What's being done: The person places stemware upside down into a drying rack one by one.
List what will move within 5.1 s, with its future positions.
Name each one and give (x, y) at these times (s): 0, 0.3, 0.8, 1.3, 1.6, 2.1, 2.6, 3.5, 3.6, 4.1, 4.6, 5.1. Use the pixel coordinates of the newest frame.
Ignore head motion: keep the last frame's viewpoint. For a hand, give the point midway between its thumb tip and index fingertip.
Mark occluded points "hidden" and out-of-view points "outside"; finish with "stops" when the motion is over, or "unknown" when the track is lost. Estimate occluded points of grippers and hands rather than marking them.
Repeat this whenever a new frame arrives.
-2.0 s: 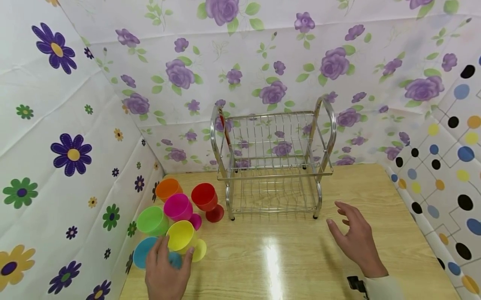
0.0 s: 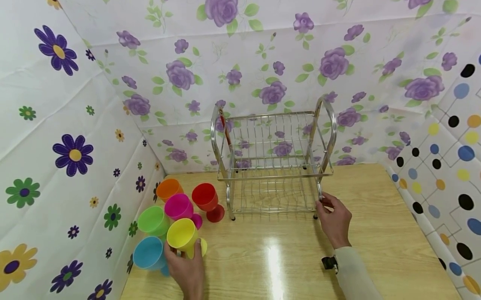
yellow plastic goblet: (186, 238) (190, 237) (201, 234) (222, 232) (233, 233) (249, 239) (261, 246) (267, 242) (267, 241) (266, 233) (264, 234) (261, 236)
left hand: (182, 236) (186, 235) (198, 229) (219, 228) (232, 230) (250, 237) (268, 244) (267, 246) (263, 246) (250, 245) (251, 233) (252, 231)
right hand: (314, 195) (314, 195) (316, 199) (311, 206) (302, 212) (289, 225) (276, 242) (277, 238) (277, 238) (281, 233) stops

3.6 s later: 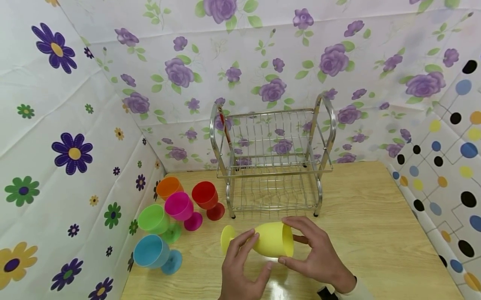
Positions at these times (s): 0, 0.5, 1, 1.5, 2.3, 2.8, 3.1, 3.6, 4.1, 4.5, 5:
yellow plastic goblet: (266, 239) (266, 232) (264, 234) (262, 235) (261, 222) (267, 199) (269, 176) (282, 142) (295, 135) (303, 141) (307, 140)
left hand: (262, 244) (250, 243) (250, 231) (251, 229) (249, 218) (254, 192) (260, 168) (275, 137) (292, 130) (299, 137) (303, 137)
right hand: (277, 236) (281, 231) (281, 232) (280, 233) (294, 219) (311, 201) (315, 193) stops

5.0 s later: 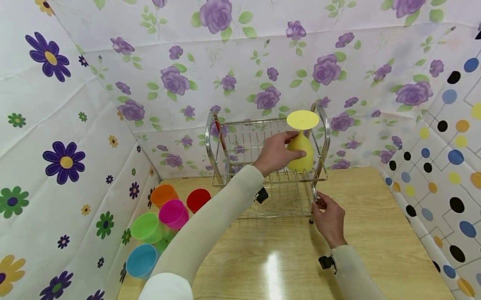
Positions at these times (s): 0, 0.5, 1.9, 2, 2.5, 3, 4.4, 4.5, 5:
blue plastic goblet: (144, 262) (144, 262) (144, 262) (144, 262) (144, 262) (145, 266) (166, 255) (170, 253) (182, 242)
left hand: (297, 143) (292, 143) (176, 218) (166, 227) (127, 261) (139, 264) (166, 252) (170, 248) (182, 237)

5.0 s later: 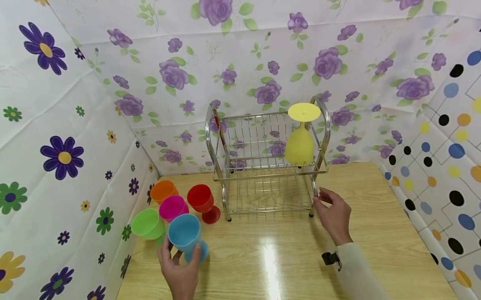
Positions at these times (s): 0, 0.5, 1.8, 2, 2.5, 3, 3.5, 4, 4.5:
blue plastic goblet: (188, 237) (202, 231) (251, 228) (259, 232) (267, 240) (269, 231) (266, 225) stops
left hand: (183, 233) (199, 226) (249, 224) (258, 229) (271, 236) (265, 236) (247, 234) (255, 224) (255, 220)
right hand: (312, 191) (311, 195) (288, 214) (283, 220) (272, 231) (277, 228) (287, 221) stops

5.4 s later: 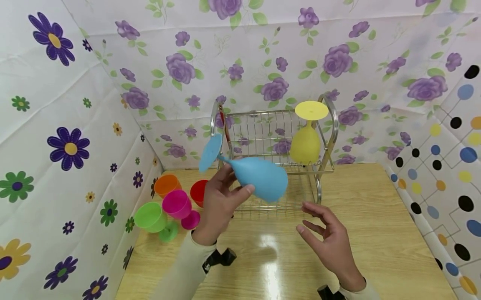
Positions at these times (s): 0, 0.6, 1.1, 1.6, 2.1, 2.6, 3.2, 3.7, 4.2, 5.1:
blue plastic goblet: (253, 174) (265, 143) (268, 134) (273, 139) stops
left hand: (245, 172) (257, 141) (263, 131) (269, 137) (271, 139) (266, 137) (244, 143) (213, 170) (184, 204) (142, 227)
right hand: (298, 212) (303, 200) (311, 194) stops

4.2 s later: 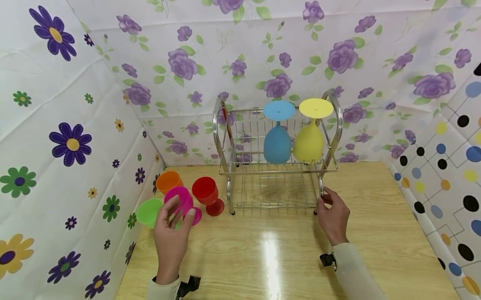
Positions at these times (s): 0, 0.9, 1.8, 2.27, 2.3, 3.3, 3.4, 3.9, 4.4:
green plastic goblet: (150, 214) (150, 214) (157, 217) (156, 217) (156, 218) (155, 220) (160, 220) (193, 219) (225, 218)
left hand: (186, 201) (144, 223) (154, 216) (152, 216) (152, 216) (150, 221) (156, 220) (190, 217) (218, 216)
right hand: (316, 191) (316, 191) (316, 191) (316, 191) (317, 191) (316, 193) (316, 194) (316, 199) (307, 204)

